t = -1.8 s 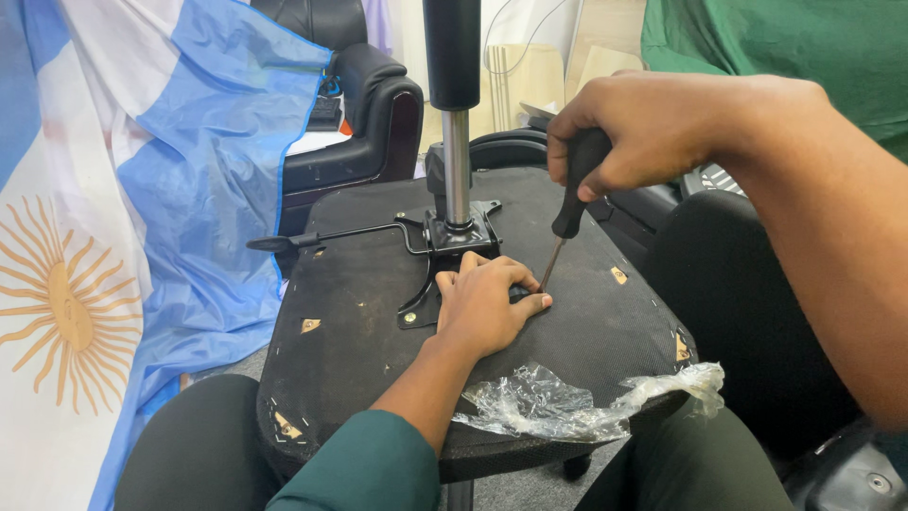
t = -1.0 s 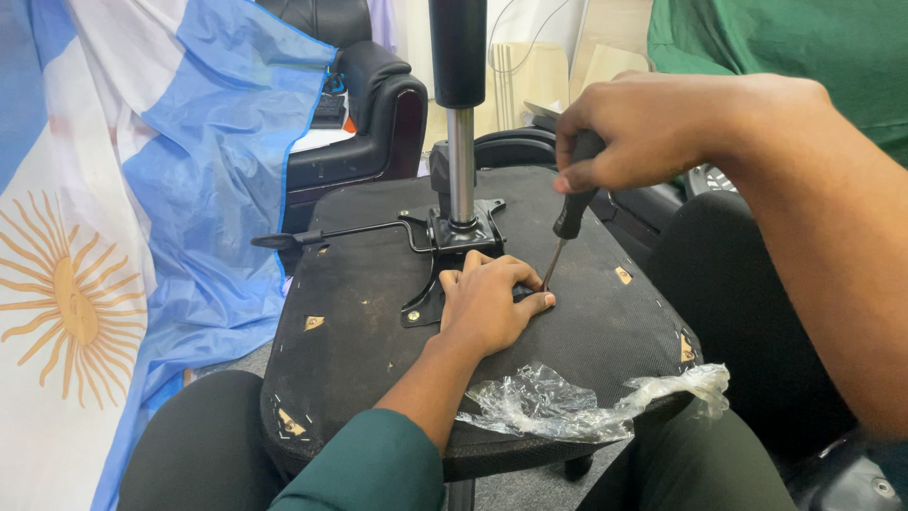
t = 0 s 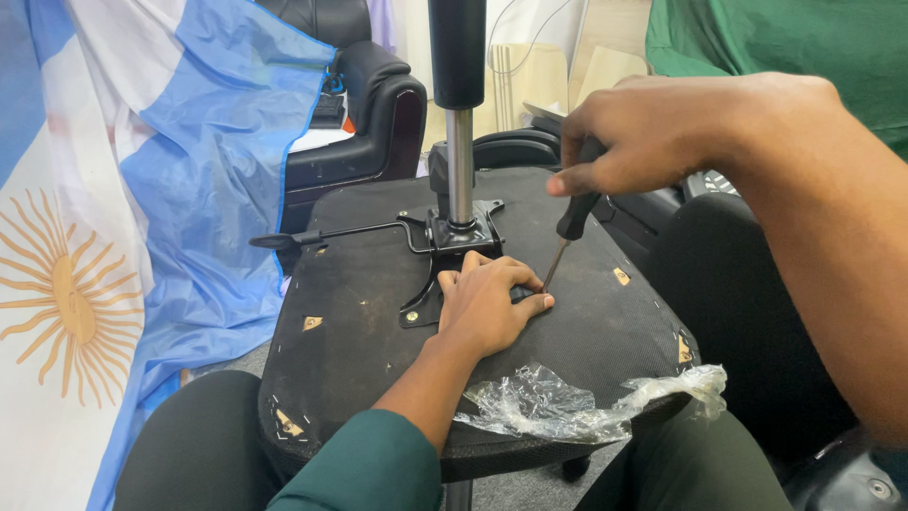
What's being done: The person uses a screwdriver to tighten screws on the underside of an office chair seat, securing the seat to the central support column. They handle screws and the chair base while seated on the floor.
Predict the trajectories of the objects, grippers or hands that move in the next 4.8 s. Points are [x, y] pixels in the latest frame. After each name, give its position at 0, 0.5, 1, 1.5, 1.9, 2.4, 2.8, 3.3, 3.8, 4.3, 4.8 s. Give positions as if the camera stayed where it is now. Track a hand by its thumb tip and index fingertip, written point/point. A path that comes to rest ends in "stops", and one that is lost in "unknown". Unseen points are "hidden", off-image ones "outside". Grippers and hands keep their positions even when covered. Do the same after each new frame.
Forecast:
right hand: [567, 199]/[578, 169] [601, 203]/[583, 185] [581, 199]/[573, 172] [593, 195]/[586, 179] [603, 205]/[581, 183] [573, 202]/[575, 171] [579, 197]/[578, 176] [593, 205]/[577, 184] [588, 197]/[573, 184] [574, 192]/[573, 171] [577, 189]/[589, 171]

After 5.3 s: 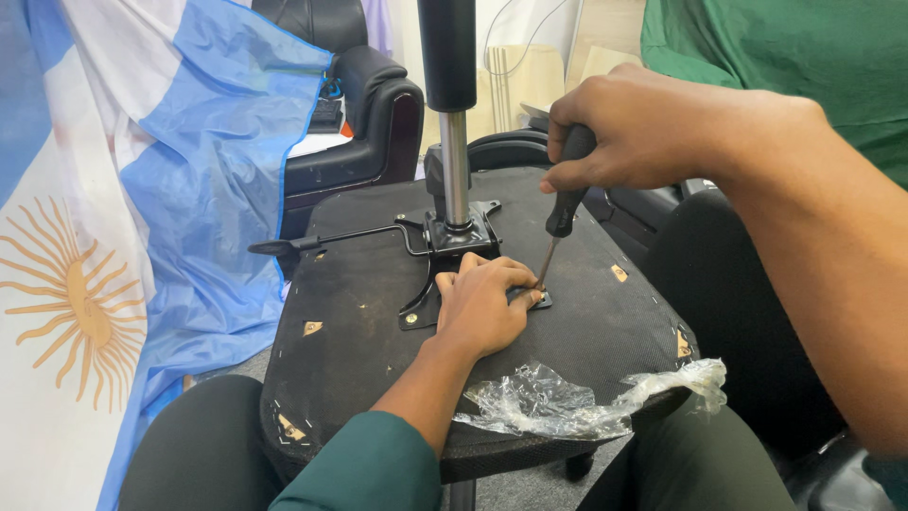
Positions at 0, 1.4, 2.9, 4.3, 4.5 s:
right hand: [549, 188]/[574, 165] [562, 197]/[549, 165] [586, 195]/[564, 171] [567, 191]/[559, 158] [571, 193]/[560, 162]

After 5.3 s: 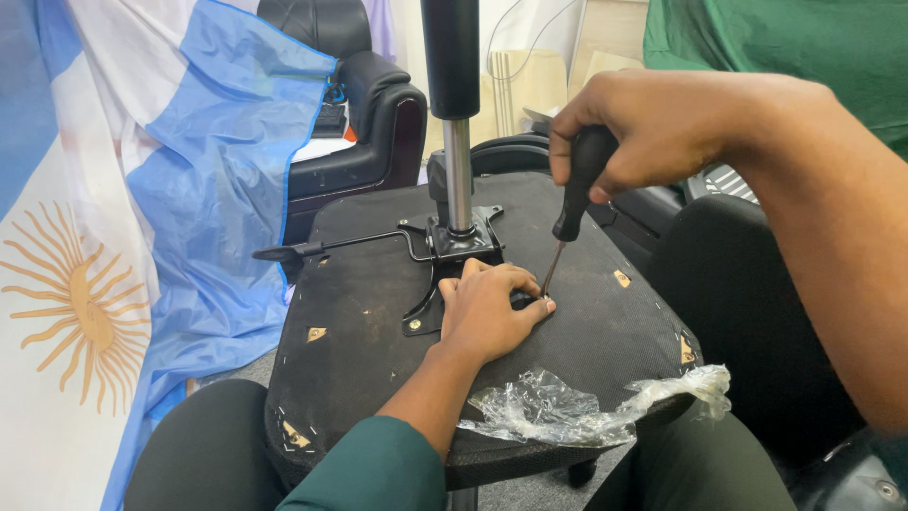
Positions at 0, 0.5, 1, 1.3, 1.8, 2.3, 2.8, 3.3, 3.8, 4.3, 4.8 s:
right hand: [588, 195]/[569, 174] [580, 192]/[578, 160] [592, 204]/[567, 178] [591, 201]/[574, 179] [568, 191]/[562, 156] [580, 173]/[561, 118] [597, 138]/[590, 108] [586, 136]/[572, 112] [592, 133]/[575, 103] [589, 130]/[569, 109] [583, 134]/[572, 114]

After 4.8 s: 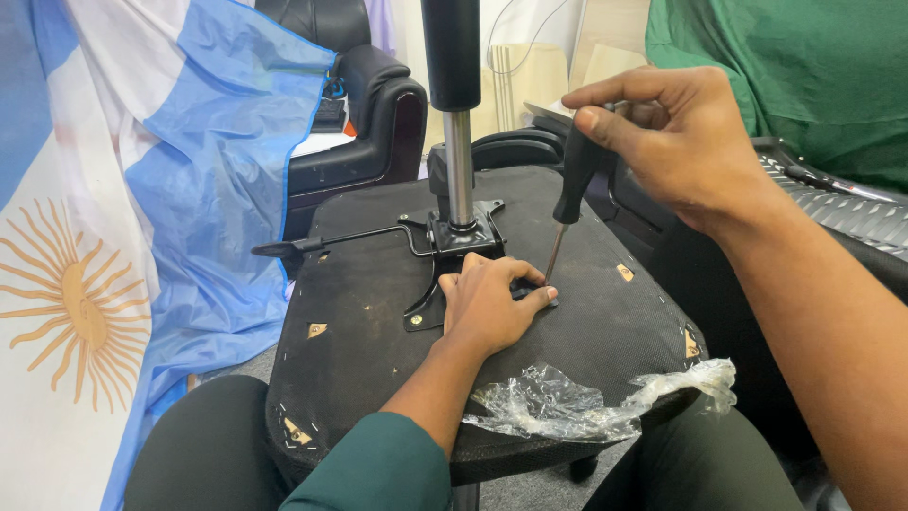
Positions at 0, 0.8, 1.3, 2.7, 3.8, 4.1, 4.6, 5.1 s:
right hand: [583, 122]/[572, 102] [567, 121]/[560, 101] [550, 165]/[556, 109] [561, 161]/[611, 110] [569, 137]/[560, 95] [570, 126]/[564, 89] [576, 126]/[568, 91] [566, 126]/[568, 89]

